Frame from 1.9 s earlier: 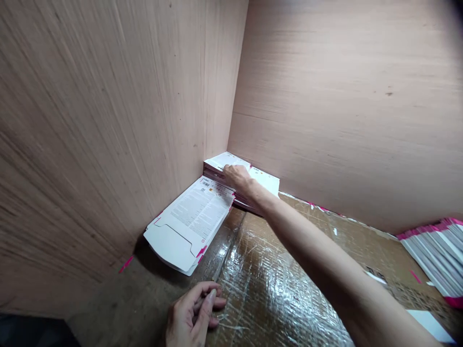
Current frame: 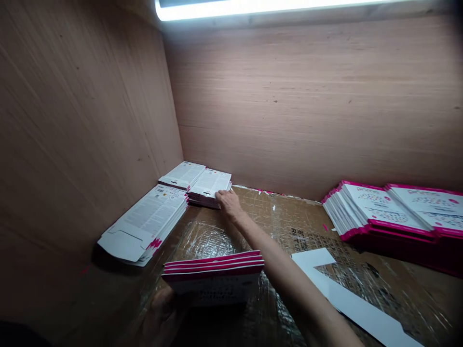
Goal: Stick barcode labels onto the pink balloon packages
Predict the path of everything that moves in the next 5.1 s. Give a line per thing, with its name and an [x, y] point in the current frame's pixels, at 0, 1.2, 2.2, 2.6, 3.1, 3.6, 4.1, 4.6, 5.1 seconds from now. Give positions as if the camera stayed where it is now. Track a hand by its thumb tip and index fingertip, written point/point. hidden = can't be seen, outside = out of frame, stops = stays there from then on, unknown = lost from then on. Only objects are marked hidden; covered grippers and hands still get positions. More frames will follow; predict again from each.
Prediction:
bundle of pink balloon packages: [213, 280] [245, 275] [242, 280] [262, 296] [257, 277] [262, 271] [280, 293] [299, 298] [297, 283]
white paper strip: [354, 307] [375, 316] [302, 231] [338, 296] [264, 280] [270, 276] [274, 293] [294, 295] [290, 281]
left hand: [196, 295]/[191, 304] [236, 292]/[229, 275] [236, 280]/[224, 270] [257, 293]/[244, 282] [249, 283]/[238, 269] [252, 278]/[243, 256] [275, 295]/[260, 272] [264, 288]/[257, 276] [264, 270]/[252, 268]
right hand: [218, 199]/[215, 198] [327, 286]/[292, 279] [307, 232]/[301, 232] [261, 272]/[275, 279] [290, 285]/[298, 268] [304, 278]/[297, 276] [298, 300]/[291, 286] [323, 301]/[306, 286] [316, 291]/[302, 280]

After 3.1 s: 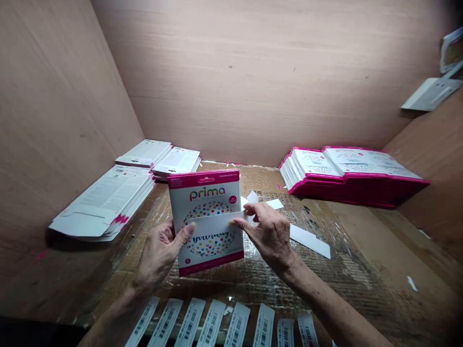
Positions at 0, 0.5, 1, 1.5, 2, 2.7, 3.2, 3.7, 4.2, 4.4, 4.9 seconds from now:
bundle of pink balloon packages: [208, 222] [214, 218] [226, 229] [238, 229] [240, 220] [241, 227] [241, 231] [248, 228] [241, 234] [258, 241] [250, 228]
white paper strip: [216, 225] [224, 221] [227, 232] [240, 230] [239, 222] [236, 234] [239, 237] [245, 232] [249, 242] [268, 250] [251, 232]
white barcode label: [348, 345] [348, 345] [348, 345] [348, 345] [348, 345] [348, 345] [348, 345] [348, 345] outside outside [269, 238]
left hand: [196, 223]/[194, 220] [204, 223]/[202, 212] [220, 230]/[215, 221] [208, 224]/[210, 222] [212, 215]/[205, 218] [224, 223]/[227, 230] [232, 232]/[233, 236] [243, 229]/[241, 230] [236, 232]/[230, 232] [258, 245]/[245, 241] [250, 232]/[243, 228]
right hand: [232, 221]/[243, 211] [243, 215]/[241, 217] [236, 229]/[235, 224] [254, 226]/[247, 222] [252, 222]/[247, 220] [251, 230]/[247, 226] [251, 232]/[247, 230] [257, 228]/[249, 223] [360, 333]/[358, 326] [366, 314]/[366, 317] [269, 235]/[273, 242]

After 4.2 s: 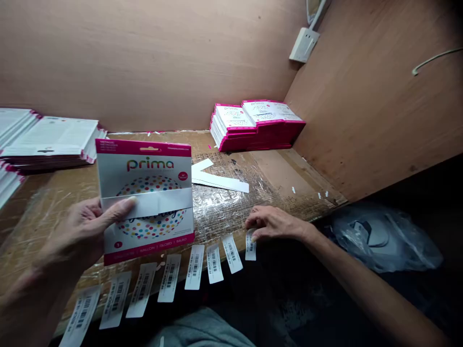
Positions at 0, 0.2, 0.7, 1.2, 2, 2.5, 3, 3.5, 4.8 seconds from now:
bundle of pink balloon packages: [147, 200] [156, 200] [148, 191] [149, 191] [149, 188] [155, 191] [157, 194] [161, 193] [229, 120]
white paper strip: [148, 204] [158, 203] [143, 193] [147, 193] [146, 191] [151, 192] [154, 193] [158, 192] hidden
white barcode label: [250, 245] [244, 236] [136, 188] [156, 185] [147, 183] [148, 186] [146, 189] [150, 187] hidden
left hand: [134, 200]/[136, 204] [146, 202]/[146, 206] [138, 194]/[143, 193] unknown
right hand: [254, 233]/[254, 229] [244, 218]/[247, 221] [162, 190]/[176, 196] [161, 187]/[174, 194] [154, 188]/[178, 188] [153, 186]/[164, 178] [163, 184]/[164, 181] [172, 181]/[173, 182] [221, 124]/[231, 123]

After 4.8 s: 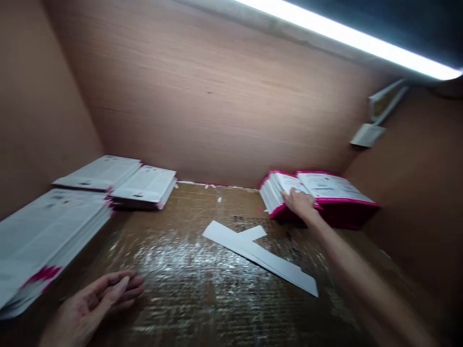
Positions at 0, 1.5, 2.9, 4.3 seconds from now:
bundle of pink balloon packages: [145, 183] [145, 188] [130, 297] [196, 294]
right hand: [284, 192]/[293, 191] [141, 207]/[149, 200] [159, 208]/[158, 207] [239, 282]/[217, 282]

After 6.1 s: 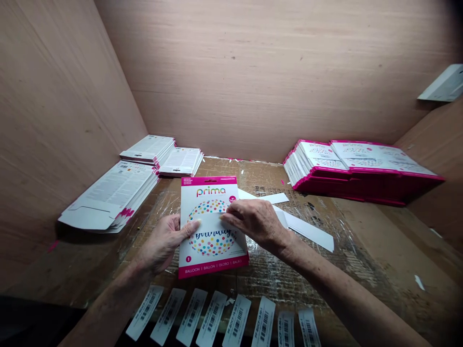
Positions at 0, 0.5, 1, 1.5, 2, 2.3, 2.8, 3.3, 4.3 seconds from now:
bundle of pink balloon packages: [211, 227] [228, 216] [254, 212] [250, 224] [267, 220] [267, 227] [273, 231] [289, 237] [305, 266]
white paper strip: [224, 221] [225, 221] [239, 220] [236, 219] [231, 225] [239, 230] [244, 230] [253, 230] [261, 238]
white barcode label: [309, 328] [309, 328] [309, 328] [309, 328] [309, 328] [309, 328] [309, 328] [309, 328] [289, 266]
left hand: [207, 222]/[207, 221] [211, 221]/[208, 217] [217, 216]/[219, 219] [216, 209]/[215, 214] [223, 208]/[219, 214] [226, 215]/[224, 218] [236, 216]/[229, 223] [244, 222]/[236, 222] [243, 226]/[231, 222]
right hand: [223, 216]/[231, 216] [247, 217]/[242, 215] [257, 220]/[251, 212] [254, 225]/[247, 223] [256, 225]/[251, 223] [257, 229]/[249, 228] [260, 233]/[251, 227] [266, 231]/[259, 229] [324, 276]/[322, 277]

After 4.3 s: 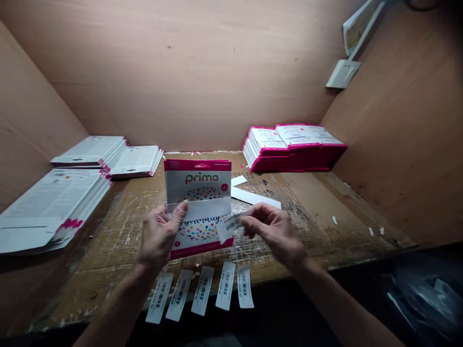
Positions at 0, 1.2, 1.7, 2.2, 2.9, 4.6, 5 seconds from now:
bundle of pink balloon packages: [200, 208] [206, 202] [265, 131] [267, 136] stops
bundle of pink balloon packages: hidden hidden [132, 156] [132, 156] [126, 163] hidden [121, 219]
white paper strip: [203, 209] [207, 198] [266, 127] hidden hidden hidden hidden
white paper strip: [255, 199] [255, 199] [255, 199] [255, 199] [255, 199] [255, 199] [235, 185]
white barcode label: [230, 227] [211, 197] [267, 125] hidden hidden hidden hidden
left hand: [186, 203]/[183, 205] [208, 193]/[202, 192] [202, 175]/[195, 172] [89, 233]/[95, 234] [80, 245]/[96, 244] unknown
right hand: [249, 224]/[253, 227] [213, 197]/[223, 189] [276, 132]/[279, 136] [242, 142]/[250, 139] [139, 172]/[141, 169] [213, 183]/[216, 183] [213, 177]/[213, 179]

